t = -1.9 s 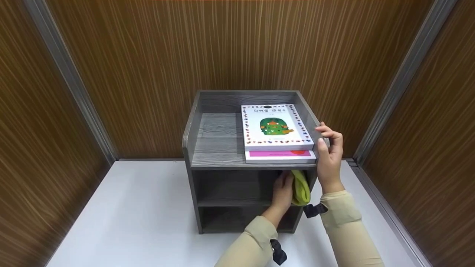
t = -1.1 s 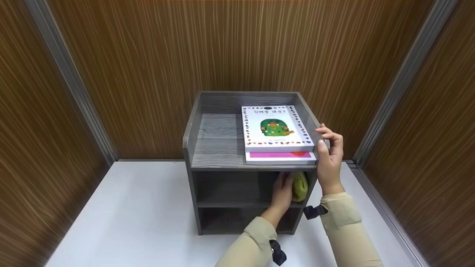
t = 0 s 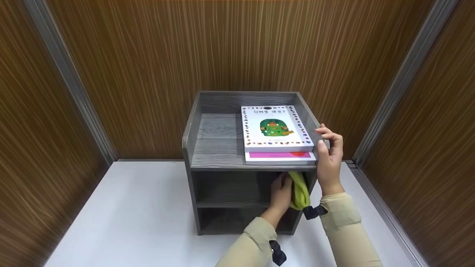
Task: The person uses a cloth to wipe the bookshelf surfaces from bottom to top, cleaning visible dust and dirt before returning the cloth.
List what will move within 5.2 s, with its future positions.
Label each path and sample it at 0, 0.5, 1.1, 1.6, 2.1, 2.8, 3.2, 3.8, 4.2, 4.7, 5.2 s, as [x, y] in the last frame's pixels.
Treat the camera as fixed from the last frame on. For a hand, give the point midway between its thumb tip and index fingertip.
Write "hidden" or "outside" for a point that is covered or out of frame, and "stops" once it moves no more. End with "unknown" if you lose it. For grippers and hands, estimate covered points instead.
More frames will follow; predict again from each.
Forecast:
yellow-green cleaning cloth: [299, 191] [301, 184] [300, 188] [301, 192] [301, 189] [302, 184] stops

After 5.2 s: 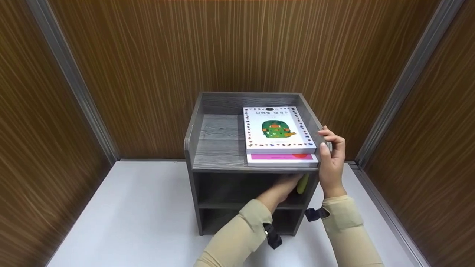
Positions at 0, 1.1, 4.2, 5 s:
yellow-green cleaning cloth: [303, 183] [305, 192] [204, 185] [201, 189]
left hand: [308, 168] [306, 177] [195, 138] [195, 138]
right hand: [326, 140] [325, 141] [210, 165] [204, 174]

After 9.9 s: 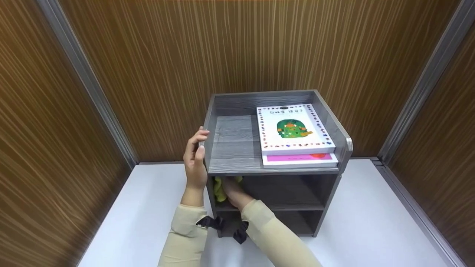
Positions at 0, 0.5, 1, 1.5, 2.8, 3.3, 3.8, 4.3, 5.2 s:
right hand: [223, 168] [220, 171] [225, 173] [224, 177] [224, 166] [225, 175] [222, 182] [224, 172] [226, 163]

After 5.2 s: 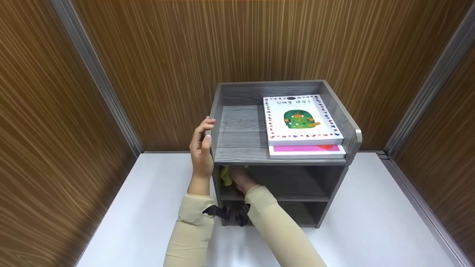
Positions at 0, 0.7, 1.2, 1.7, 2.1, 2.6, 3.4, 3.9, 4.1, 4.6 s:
yellow-green cleaning cloth: [226, 176] [228, 182] [227, 180] [226, 178] [234, 194] [246, 194] [238, 137] [241, 134] [242, 133] [243, 113]
right hand: [231, 153] [229, 169] unknown

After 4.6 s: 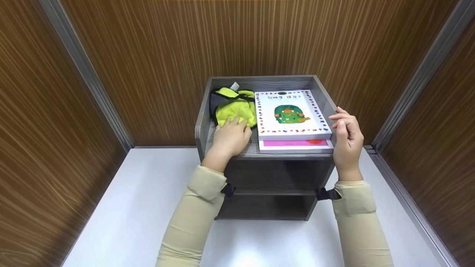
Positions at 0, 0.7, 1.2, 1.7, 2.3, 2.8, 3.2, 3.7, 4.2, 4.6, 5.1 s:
yellow-green cleaning cloth: [233, 108] [232, 123] [231, 131] [232, 131] [232, 127] [232, 112] [232, 112] [231, 128] [230, 132] [232, 119] [233, 110]
left hand: [252, 122] [245, 142] [245, 156] [253, 158] [253, 149] [249, 131] [249, 131] [250, 152] [251, 157] [251, 138] [252, 127]

